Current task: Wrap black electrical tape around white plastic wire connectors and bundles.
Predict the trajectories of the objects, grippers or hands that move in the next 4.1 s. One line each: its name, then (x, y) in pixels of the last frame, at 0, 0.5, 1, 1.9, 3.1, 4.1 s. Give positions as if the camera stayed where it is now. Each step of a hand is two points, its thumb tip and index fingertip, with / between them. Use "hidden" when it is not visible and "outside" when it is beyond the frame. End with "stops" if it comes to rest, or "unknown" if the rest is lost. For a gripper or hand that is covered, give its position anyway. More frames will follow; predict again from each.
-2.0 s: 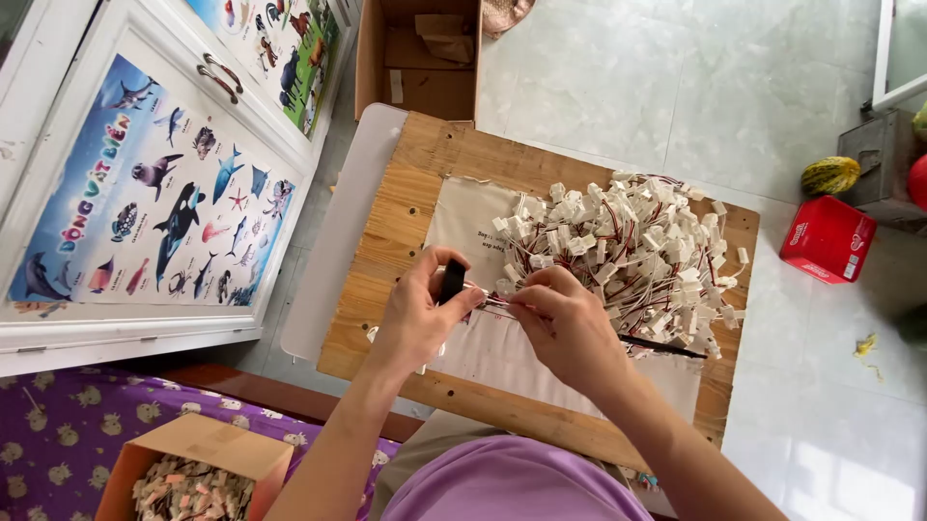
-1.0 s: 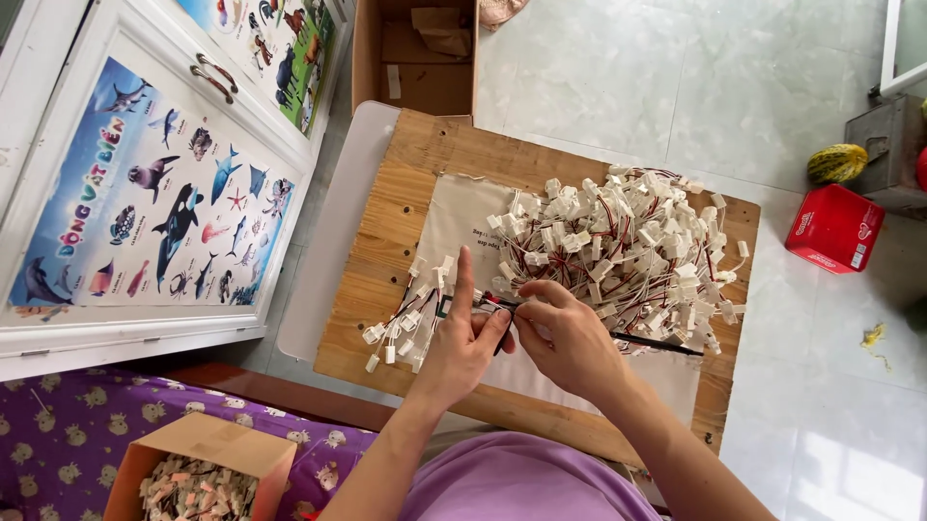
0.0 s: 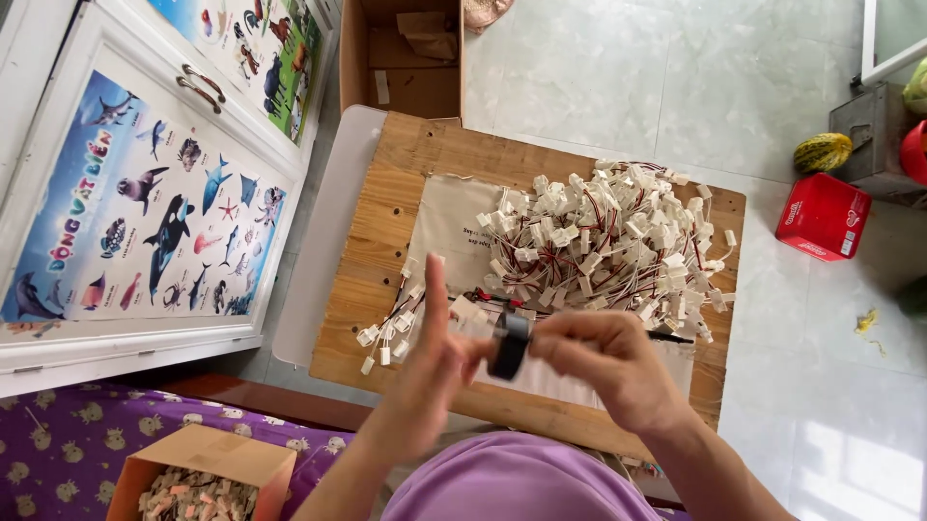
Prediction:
black electrical tape roll: (508, 346) (495, 338) (475, 365) (445, 301) (438, 276) (481, 314)
wire bundle with white connectors: (507, 331) (500, 338) (504, 351) (497, 319) hidden hidden
wire bundle with white connectors: hidden hidden hidden hidden (482, 298) (501, 303)
left hand: (450, 349)/(422, 264) (504, 371)/(502, 324) (496, 354)/(497, 357) (483, 311)/(458, 280) (466, 288)/(448, 260) (500, 305)/(447, 245)
right hand: (545, 346)/(532, 347) (536, 346)/(521, 351) (511, 349)/(504, 335) (492, 345)/(481, 346) (490, 301)/(493, 296) (512, 330)/(509, 319)

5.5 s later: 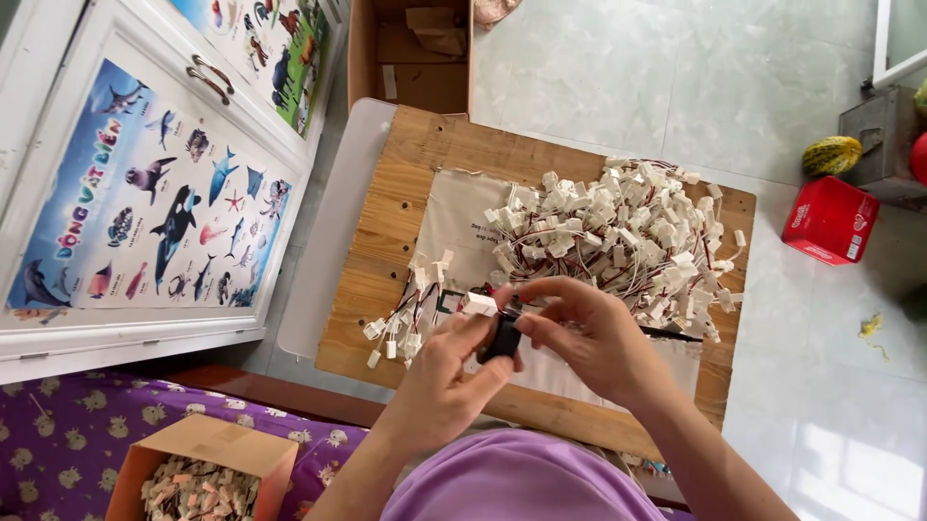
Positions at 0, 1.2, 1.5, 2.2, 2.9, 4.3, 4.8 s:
black electrical tape roll: (503, 334) (443, 293) (397, 278) (446, 275) (493, 324) (511, 342) (490, 326)
wire bundle with white connectors: (510, 313) (487, 311) (414, 310) hidden hidden hidden hidden
wire bundle with white connectors: hidden hidden hidden (493, 296) (503, 302) (507, 313) (499, 321)
left hand: (516, 364)/(521, 308) (470, 301)/(452, 272) (428, 289)/(395, 265) (474, 283)/(456, 261) (504, 312)/(450, 241) (519, 380)/(432, 259) (501, 342)/(499, 282)
right hand: (528, 320)/(525, 310) (484, 325)/(476, 331) (540, 243)/(518, 243) (503, 300)/(504, 296) (515, 313)/(511, 306) (551, 331)/(537, 332) (507, 328)/(500, 312)

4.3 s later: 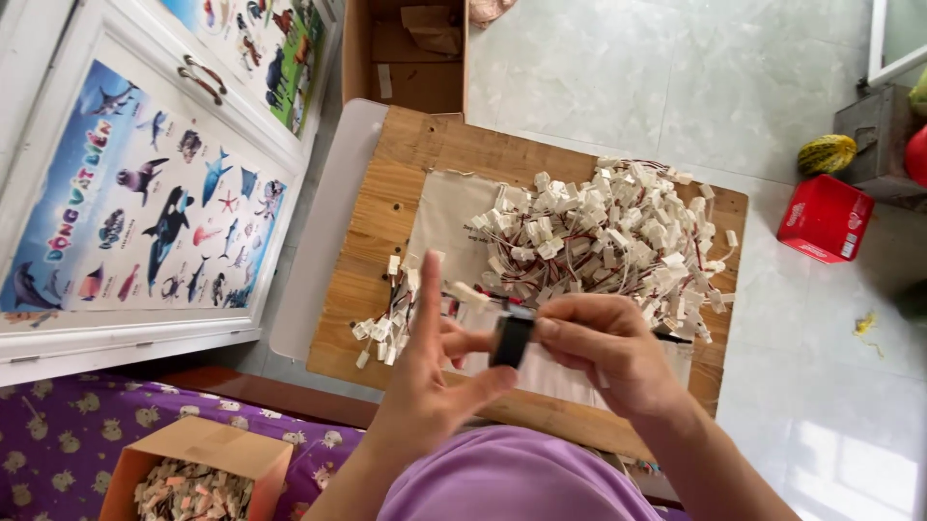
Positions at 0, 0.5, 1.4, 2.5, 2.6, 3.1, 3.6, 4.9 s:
black electrical tape roll: (511, 340) (490, 324) (459, 301) (390, 262) (400, 263) (500, 259) (449, 264) hidden
wire bundle with white connectors: (507, 311) (499, 319) (513, 311) (416, 302) hidden hidden hidden hidden
wire bundle with white connectors: hidden hidden hidden hidden hidden (561, 295) (497, 289) (505, 305)
left hand: (519, 379)/(432, 256) (500, 340)/(499, 280) (486, 318)/(493, 320) (431, 275)/(390, 248) (442, 266)/(408, 242) (539, 266)/(520, 251) (482, 265)/(463, 246) (504, 302)/(457, 242)
right hand: (552, 330)/(537, 331) (507, 327)/(500, 311) (525, 331)/(511, 333) (600, 309)/(604, 300) (591, 303)/(586, 287) (583, 301)/(576, 282) (508, 294)/(507, 290) (514, 326)/(510, 324)

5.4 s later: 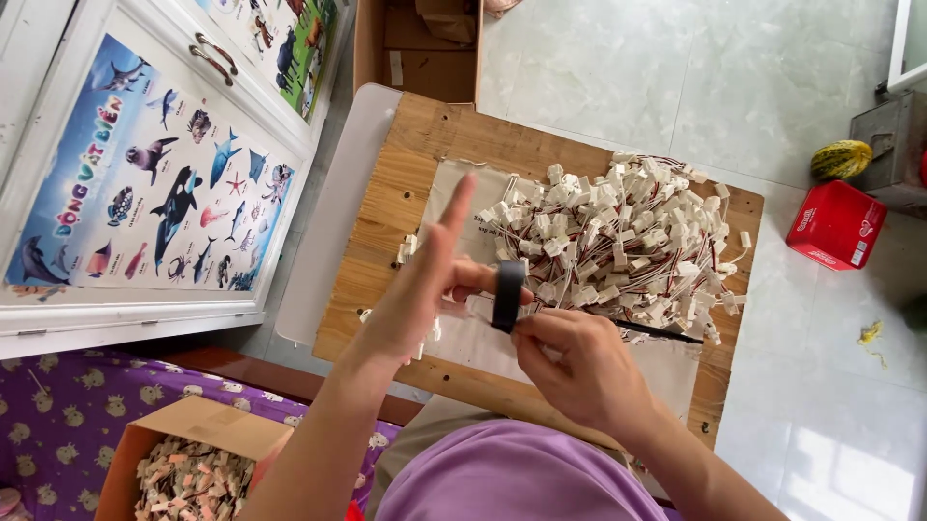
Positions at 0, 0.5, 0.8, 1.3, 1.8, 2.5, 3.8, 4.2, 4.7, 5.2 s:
black electrical tape roll: (508, 295) (538, 313) (525, 335) hidden hidden (471, 276) (423, 291) (499, 316) (512, 320) (536, 328)
wire bundle with white connectors: (511, 321) (529, 330) (521, 319) (536, 277) (547, 315) (516, 306) hidden hidden hidden hidden
wire bundle with white connectors: hidden hidden hidden hidden hidden hidden (502, 295) (508, 298) (513, 296) (534, 308)
left hand: (429, 233)/(461, 176) (462, 270)/(489, 186) (515, 346)/(459, 249) (535, 297)/(527, 262) (540, 318)/(541, 339) (502, 284)/(486, 250) (443, 285)/(436, 263) (504, 314)/(456, 244) (508, 291)/(465, 237) (525, 364)/(480, 210)
right hand: (523, 343)/(518, 338) (537, 347)/(521, 352) (559, 328)/(542, 334) (548, 280)/(542, 261) (577, 314)/(568, 301) (515, 325)/(495, 309) (517, 312)/(521, 310) (521, 317)/(521, 311) (523, 312)/(517, 300) (545, 326)/(532, 322)

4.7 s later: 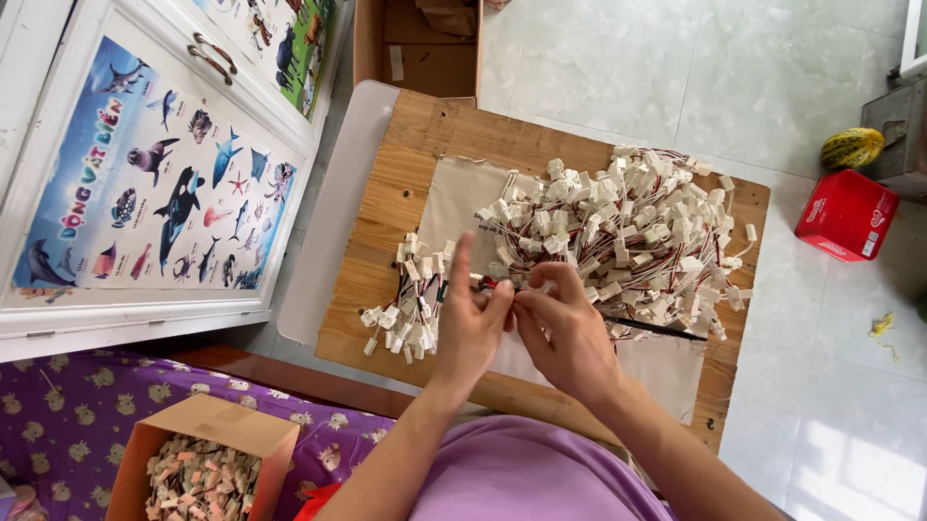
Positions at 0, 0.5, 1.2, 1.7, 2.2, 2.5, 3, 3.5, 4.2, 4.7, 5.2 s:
black electrical tape roll: (509, 319) (529, 327) (512, 312) (498, 309) (503, 338) (506, 355) (485, 283) (422, 280) (485, 323) (430, 274) (498, 337)
wire bundle with white connectors: (511, 295) (531, 307) (505, 317) (528, 295) (521, 295) (527, 328) (528, 314) (461, 305) hidden hidden hidden
wire bundle with white connectors: hidden hidden hidden hidden hidden hidden hidden hidden (531, 317) (499, 291) (507, 298)
left hand: (506, 290)/(463, 237) (518, 364)/(473, 210) (500, 331)/(475, 245) (520, 292)/(514, 291) (511, 298)/(529, 319) (523, 312)/(531, 322) (508, 301)/(495, 268) (465, 285)/(450, 262) (528, 330)/(501, 298) (458, 275)/(443, 255) (511, 342)/(489, 291)
right hand: (520, 311)/(515, 299) (542, 325)/(530, 321) (537, 334)/(524, 347) (544, 293)/(538, 281) (533, 302)/(534, 297) (540, 322)/(537, 309) (544, 328)/(524, 316) (548, 319)/(528, 291) (533, 325)/(527, 307) (518, 304)/(521, 296) (518, 311)/(518, 302)

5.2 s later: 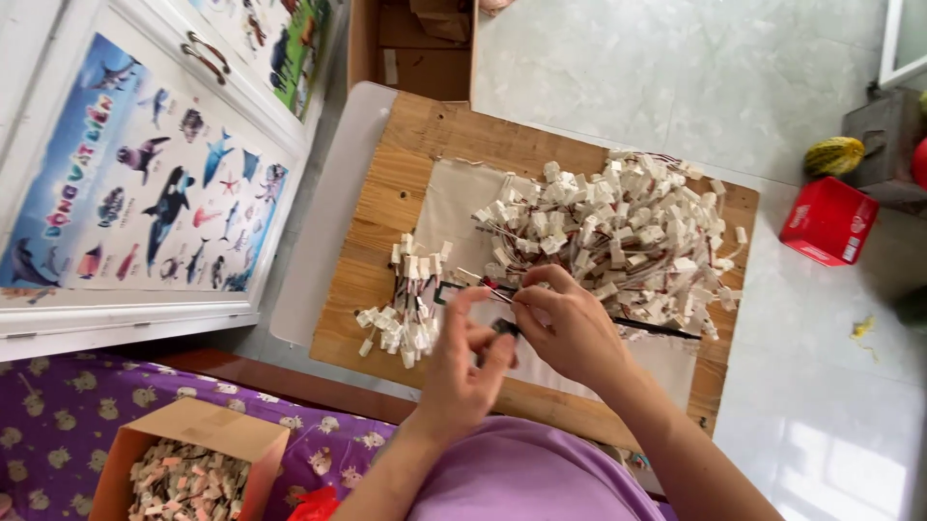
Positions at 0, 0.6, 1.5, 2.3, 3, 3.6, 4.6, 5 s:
black electrical tape roll: (497, 336) (499, 310) (508, 306) (505, 334) (503, 314) (494, 376) (401, 265) (436, 303)
wire bundle with white connectors: (505, 297) (506, 297) (499, 335) (507, 332) (507, 323) (509, 342) (424, 302) hidden
left hand: (510, 341)/(488, 290) (498, 307)/(444, 243) (436, 227)/(452, 193) (409, 302)/(438, 238) (511, 340)/(497, 270) (509, 338)/(519, 345) (435, 268)/(406, 252) (469, 294)/(450, 286)
right hand: (516, 310)/(517, 301) (518, 312)/(518, 303) (516, 354)/(516, 355) (535, 346)/(527, 353) (526, 329)/(529, 309) (524, 345)/(518, 335) (575, 297)/(549, 300) (557, 331)/(574, 331)

